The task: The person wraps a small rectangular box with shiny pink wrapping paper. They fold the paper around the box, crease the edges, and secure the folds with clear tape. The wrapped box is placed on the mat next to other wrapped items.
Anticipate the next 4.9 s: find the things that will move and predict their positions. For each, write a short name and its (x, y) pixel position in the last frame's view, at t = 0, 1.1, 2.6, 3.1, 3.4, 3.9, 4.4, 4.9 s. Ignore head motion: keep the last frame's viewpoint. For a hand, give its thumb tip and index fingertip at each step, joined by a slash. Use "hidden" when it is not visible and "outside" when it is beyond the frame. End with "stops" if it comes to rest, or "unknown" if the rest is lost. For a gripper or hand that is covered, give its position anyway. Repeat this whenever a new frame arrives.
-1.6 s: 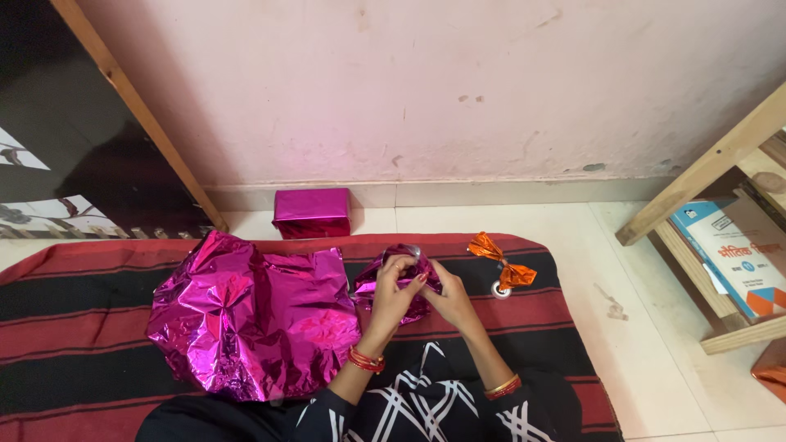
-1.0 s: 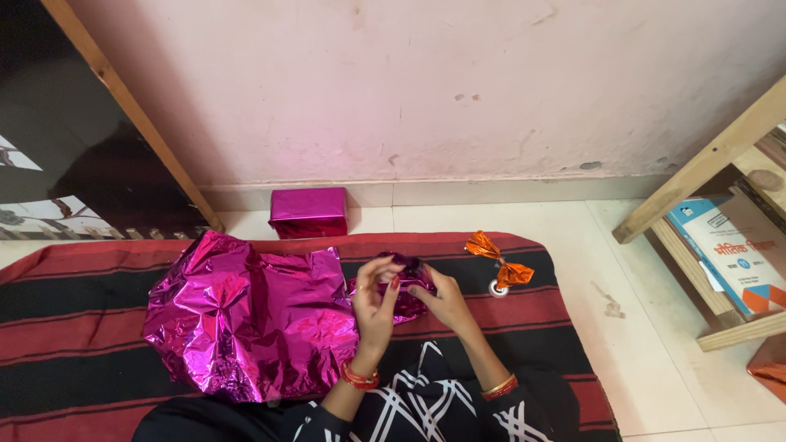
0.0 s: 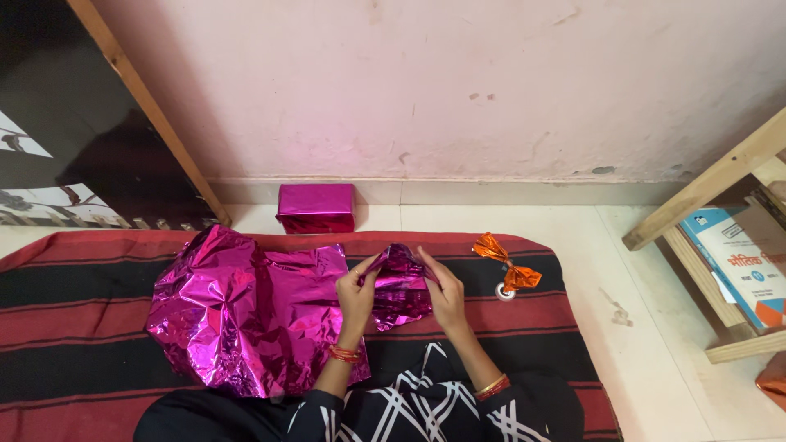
left hand: (376, 267)/(377, 253) (379, 268)/(376, 247) (375, 297)/(361, 286) (376, 298)/(364, 290) (378, 300)/(364, 286) (378, 299)/(366, 289) (380, 299)/(368, 288) (390, 303)/(371, 285)
right hand: (426, 278)/(422, 250) (430, 269)/(433, 242) (398, 298)/(393, 287) (400, 299)/(396, 288) (398, 303)/(394, 288) (405, 300)/(399, 290) (402, 301)/(395, 289) (416, 283)/(423, 268)

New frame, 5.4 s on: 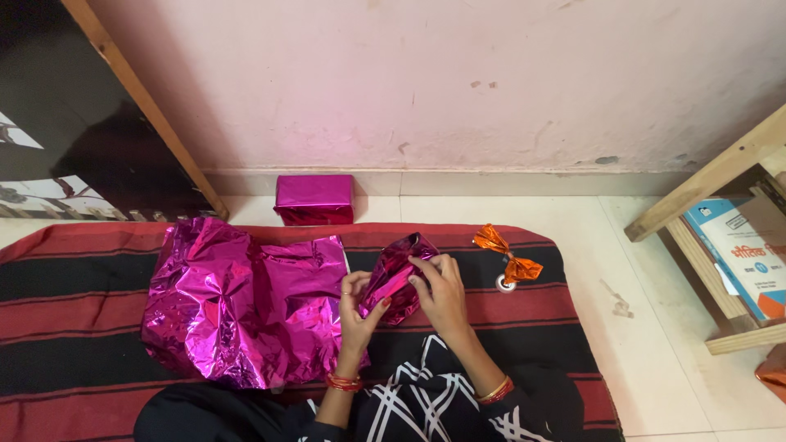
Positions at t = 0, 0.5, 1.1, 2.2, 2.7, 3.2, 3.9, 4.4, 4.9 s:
left hand: (389, 298)/(368, 274) (413, 315)/(415, 311) (409, 293)/(407, 282) (412, 285)/(399, 273) (409, 284)/(398, 270) (394, 287)/(391, 277) (402, 297)/(387, 281) (388, 293)/(381, 282) (390, 296)/(399, 290)
right hand: (410, 277)/(412, 257) (412, 279)/(413, 258) (424, 288)/(418, 269) (427, 289)/(416, 269) (421, 289)/(416, 270) (415, 287)/(415, 266) (415, 280)/(415, 261) (433, 275)/(415, 253) (433, 263)/(438, 262)

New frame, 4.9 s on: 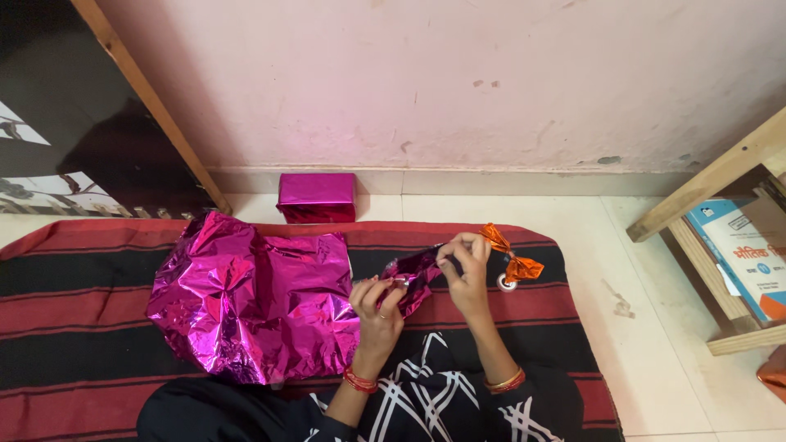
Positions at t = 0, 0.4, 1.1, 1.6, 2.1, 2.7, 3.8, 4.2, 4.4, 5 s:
left hand: (394, 293)/(402, 287) (417, 279)/(403, 256) (410, 270)/(406, 267) (410, 273)/(409, 270) (406, 272)/(404, 271) (395, 258)/(392, 258) (378, 250)/(378, 249) (378, 254)/(380, 253) (382, 241)/(382, 241) (394, 292)/(352, 270)
right hand: (436, 260)/(441, 259) (437, 259)/(442, 258) (437, 261)/(442, 257) (425, 269)/(423, 263) (430, 279)/(427, 275) (430, 280)/(428, 280) (422, 305)/(416, 300) (429, 327)/(420, 320) (425, 322)/(419, 312) (421, 297)/(422, 288)

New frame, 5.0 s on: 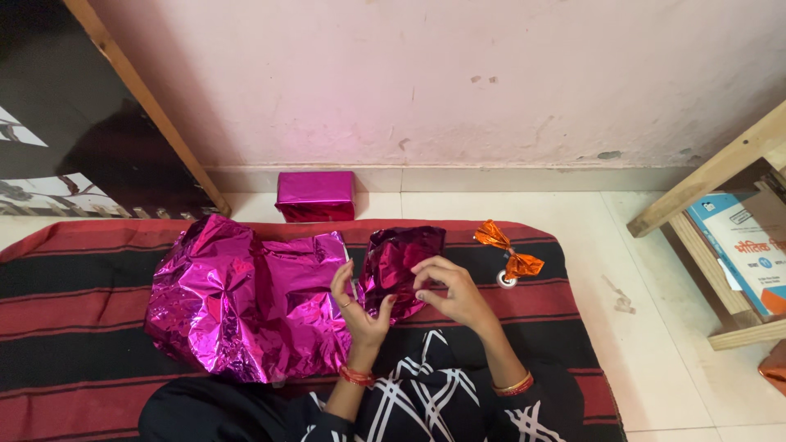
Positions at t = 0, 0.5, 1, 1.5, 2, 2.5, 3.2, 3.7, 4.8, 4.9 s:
small box covered in shiny pink foil: (399, 270) (400, 275) (401, 283) (398, 261) (394, 255) (393, 255) (397, 277) stops
left hand: (391, 291)/(348, 270) (383, 282)/(370, 272) (381, 291)/(370, 279) (375, 255)/(368, 255) (369, 245)/(364, 247) (369, 247)/(364, 251) (389, 289)/(371, 271) (387, 253)/(378, 248) (397, 311)/(400, 299) (390, 306)/(393, 290)
right hand: (418, 296)/(419, 287) (417, 308)/(418, 299) (437, 316)/(421, 301) (436, 332)/(411, 295) (418, 331)/(405, 283) (409, 283)/(408, 263) (403, 295)/(395, 278) (403, 300)/(391, 282) (401, 300)/(388, 270) (404, 296)/(390, 267)

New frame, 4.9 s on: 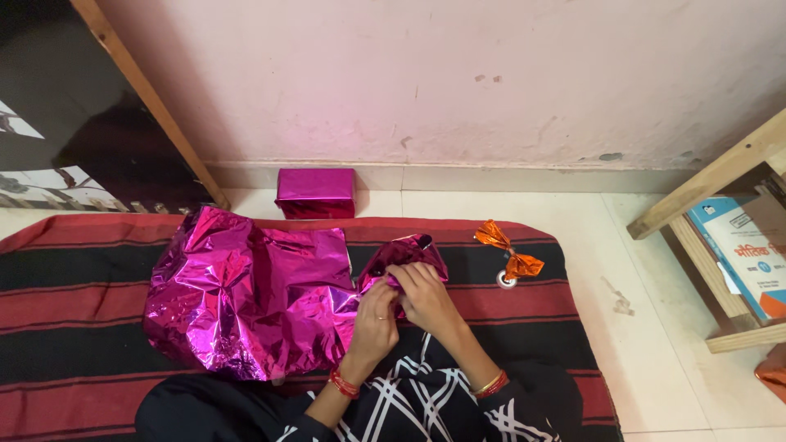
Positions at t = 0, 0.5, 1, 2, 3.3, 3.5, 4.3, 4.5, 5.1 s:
left hand: (390, 304)/(393, 289) (392, 301)/(394, 269) (392, 300)/(393, 266) (413, 295)/(402, 264) (407, 285)/(397, 263) (400, 286)/(397, 262) (369, 275)/(354, 249) (372, 273)/(365, 249) (383, 286)/(389, 257)
right hand: (405, 295)/(390, 266) (410, 294)/(403, 269) (422, 289)/(411, 263) (432, 268)/(437, 251) (422, 271)/(414, 246) (406, 280)/(407, 247) (407, 273)/(412, 241) stops

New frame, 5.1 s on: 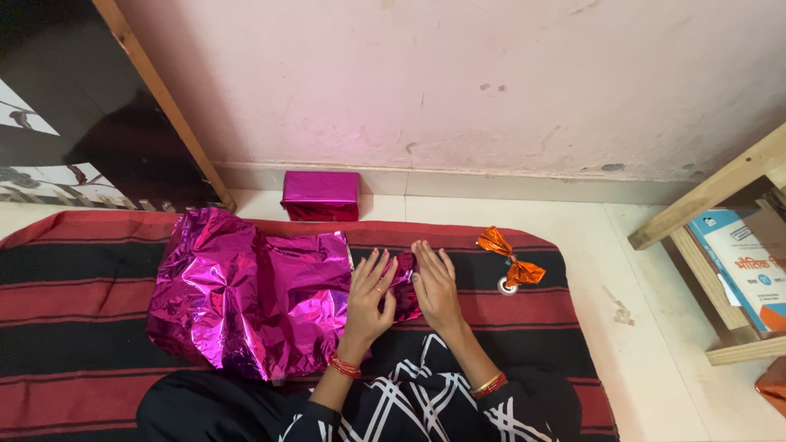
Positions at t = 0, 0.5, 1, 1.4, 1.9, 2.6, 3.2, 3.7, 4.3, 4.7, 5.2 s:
left hand: (388, 289)/(395, 260) (396, 282)/(396, 252) (395, 276)/(392, 249) (402, 283)/(391, 246) (393, 265)/(392, 244) (415, 285)/(396, 248) (385, 276)/(390, 251) (386, 270)/(376, 252) (390, 273)/(384, 262) (386, 276)/(379, 263) (384, 282)/(377, 263)

